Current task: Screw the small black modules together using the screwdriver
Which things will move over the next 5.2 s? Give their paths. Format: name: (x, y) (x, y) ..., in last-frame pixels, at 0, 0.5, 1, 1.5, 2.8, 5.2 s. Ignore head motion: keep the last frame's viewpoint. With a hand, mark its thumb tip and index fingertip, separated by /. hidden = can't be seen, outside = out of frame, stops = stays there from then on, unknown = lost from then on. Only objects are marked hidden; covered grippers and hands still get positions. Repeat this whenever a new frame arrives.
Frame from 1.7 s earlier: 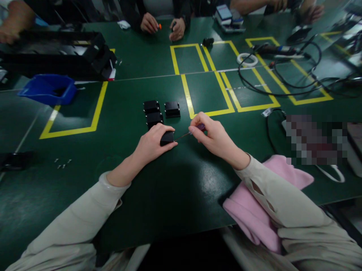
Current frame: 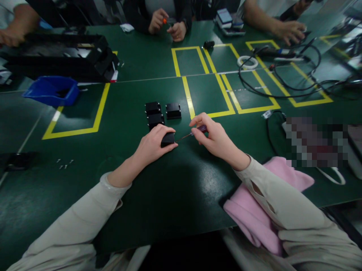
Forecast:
purple-handled screwdriver: (193, 133) (192, 135) (191, 136) (188, 138) (199, 129) (198, 130)
left hand: (176, 144)/(174, 133) (176, 144)/(175, 133) (175, 147)/(175, 136) (171, 148)/(172, 139) (156, 147)/(154, 147) unknown
right hand: (192, 131)/(192, 130) (189, 130)/(193, 133) (189, 131)/(192, 132) (189, 136)/(186, 132) (199, 119)/(202, 123) (198, 121)/(201, 125)

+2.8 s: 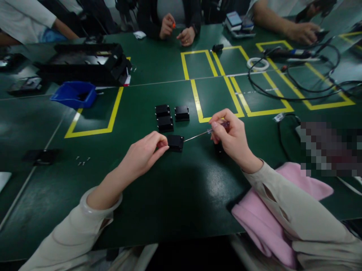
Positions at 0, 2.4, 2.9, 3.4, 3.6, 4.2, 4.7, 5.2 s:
purple-handled screwdriver: (209, 132) (207, 133) (208, 133) (208, 128) (210, 124) (210, 129) (207, 131) (205, 133)
small black module: (175, 143) (175, 143) (175, 143) (175, 143) (175, 143) (186, 147) stops
flat black cover plate: (46, 157) hidden (42, 164) (48, 162) (53, 160) stops
right hand: (209, 122)/(212, 125) (207, 124)/(211, 127) (208, 124)/(211, 128) (209, 117)/(213, 124) (207, 118)/(212, 125) (208, 119)/(212, 127) (203, 124)/(207, 129) (200, 130)/(201, 129)

